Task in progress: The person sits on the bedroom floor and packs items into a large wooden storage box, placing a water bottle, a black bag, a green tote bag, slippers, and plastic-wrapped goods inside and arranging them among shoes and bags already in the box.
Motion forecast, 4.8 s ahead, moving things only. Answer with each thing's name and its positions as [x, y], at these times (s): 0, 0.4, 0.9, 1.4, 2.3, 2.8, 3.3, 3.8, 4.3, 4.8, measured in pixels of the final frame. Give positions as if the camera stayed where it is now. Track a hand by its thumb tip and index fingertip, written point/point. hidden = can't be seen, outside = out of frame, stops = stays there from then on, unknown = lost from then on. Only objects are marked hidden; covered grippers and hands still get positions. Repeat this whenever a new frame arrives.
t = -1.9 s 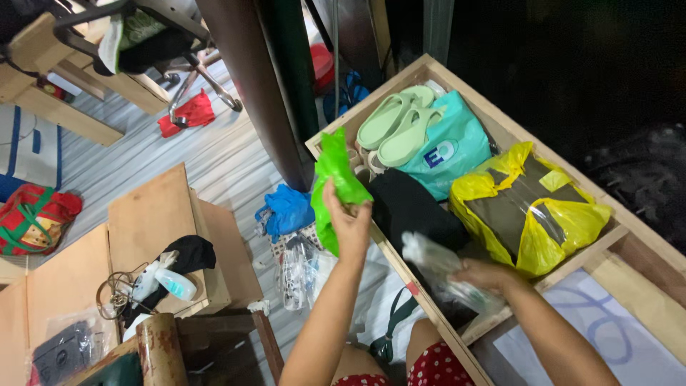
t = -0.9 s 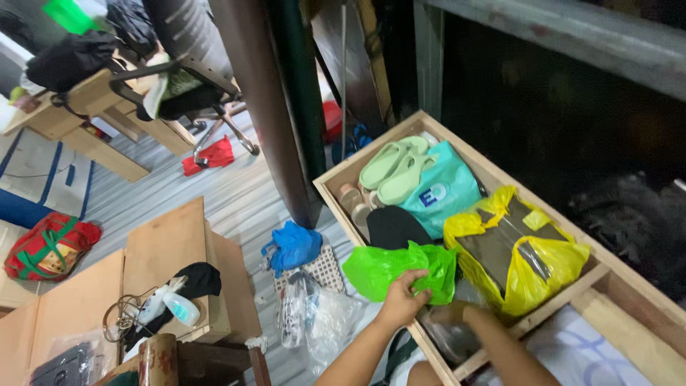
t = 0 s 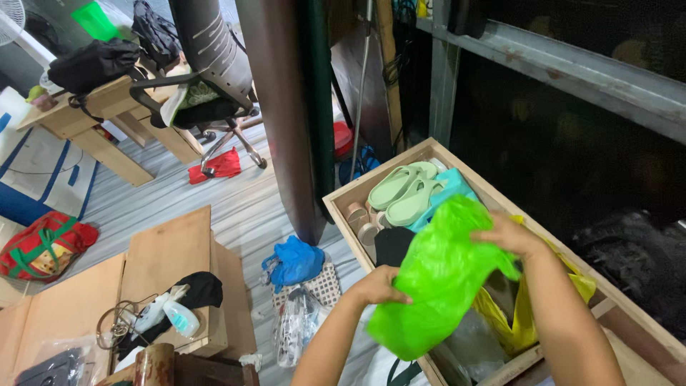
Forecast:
green plastic bag: [439, 277] [403, 287] [408, 254] [403, 256] [478, 352] [472, 334] [458, 334] stops
left hand: [410, 304]/[418, 284] [419, 275]/[417, 265] [377, 258]/[370, 249] [391, 260]/[385, 246] [453, 345]/[459, 324] outside/[461, 355] [456, 382]/[450, 353] [339, 313]/[332, 294] [192, 347]/[180, 331] [169, 338]/[137, 327]
right hand: [471, 235]/[468, 212] [414, 289]/[407, 263] [442, 255]/[428, 245] [445, 271]/[455, 234] [468, 341]/[479, 327] [464, 345]/[455, 322] [468, 343]/[460, 315] [377, 310]/[374, 293] [217, 332]/[211, 320] [159, 330]/[152, 322]

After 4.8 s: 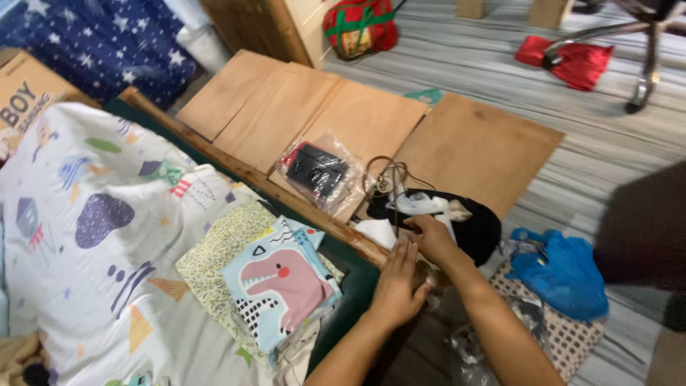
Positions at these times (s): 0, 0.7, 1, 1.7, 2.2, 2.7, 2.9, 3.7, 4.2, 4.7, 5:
folded white cloth: [375, 232] [379, 216] [420, 215] outside outside stops
small white bottle with teal label: [443, 254] [443, 254] [443, 254] [443, 254] [443, 254] [443, 254] [443, 254] [453, 228] [491, 256] [550, 299] outside
crumpled white plastic wrapper: [427, 205] [427, 205] [427, 205] [427, 205] [427, 205] [427, 205] [427, 205] [427, 205] [435, 205] [512, 219] [652, 311]
left hand: [427, 285]/[413, 244] [413, 273]/[391, 236] [418, 270]/[400, 233] outside outside outside outside/[571, 385] [403, 243]/[395, 216] [409, 247]/[408, 227] [491, 233]/[496, 209] [595, 294]/[607, 287]
right hand: [408, 236]/[408, 222] [385, 219]/[389, 216] [428, 218]/[434, 210] outside outside outside outside [443, 239]/[462, 205] [454, 239]/[451, 217] [528, 265]/[529, 230] [644, 371]/[665, 341]

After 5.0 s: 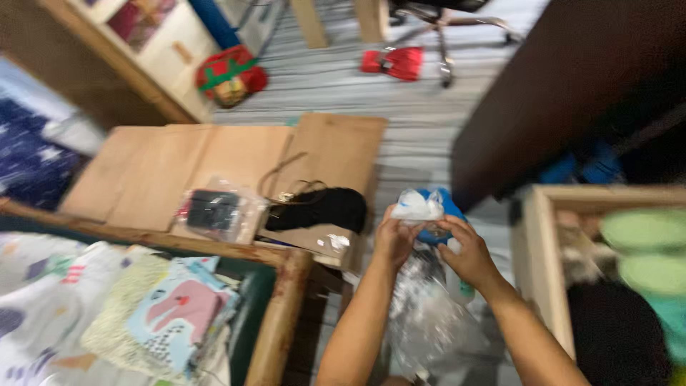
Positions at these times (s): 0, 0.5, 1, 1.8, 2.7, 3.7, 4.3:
small white bottle with teal label: [461, 273] outside outside outside [411, 287] [273, 207] [269, 214]
crumpled white plastic wrapper: [418, 206] [624, 364] outside hidden hidden hidden hidden
black cloth: [319, 209] [319, 209] [319, 209] [319, 209] [319, 209] [325, 202] [289, 201]
left hand: [400, 212]/[406, 204] [601, 360]/[589, 332] outside outside/[664, 377] [397, 281]/[400, 265] [281, 235]/[267, 216] [284, 235]/[268, 214]
right hand: [440, 246]/[440, 221] [609, 382]/[614, 365] outside [643, 385]/[643, 370] [405, 300]/[407, 277] [317, 213]/[316, 204] [298, 179]/[293, 171]

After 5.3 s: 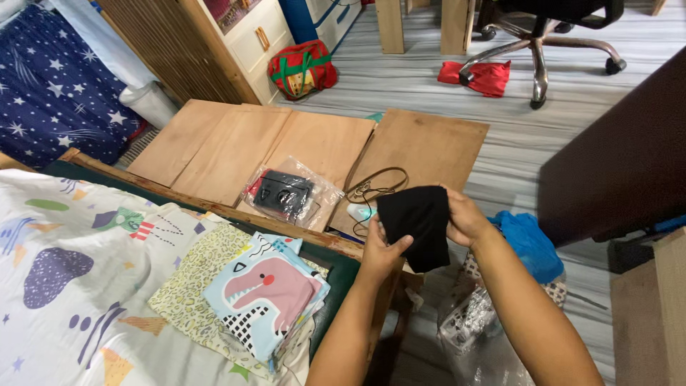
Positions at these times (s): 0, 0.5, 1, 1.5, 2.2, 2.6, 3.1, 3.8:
black cloth: [416, 225] [405, 181] [385, 208] stops
small clear plastic wrapper: [409, 251] [409, 251] [409, 254] [453, 260] stops
large clear plastic bag: [477, 335] [477, 335] [477, 335] [477, 335] [477, 335] outside outside outside
left hand: [407, 238]/[389, 213] [363, 222]/[337, 211] [393, 235]/[390, 217] [441, 280]/[451, 259] [516, 372]/[528, 347] outside/[525, 373] outside/[562, 380] outside
right hand: [436, 191]/[424, 188] [423, 174]/[426, 157] [416, 256]/[424, 249] [461, 259]/[470, 254] [550, 345]/[563, 335] [530, 360]/[533, 359] [600, 346]/[593, 352] [628, 356]/[611, 347]

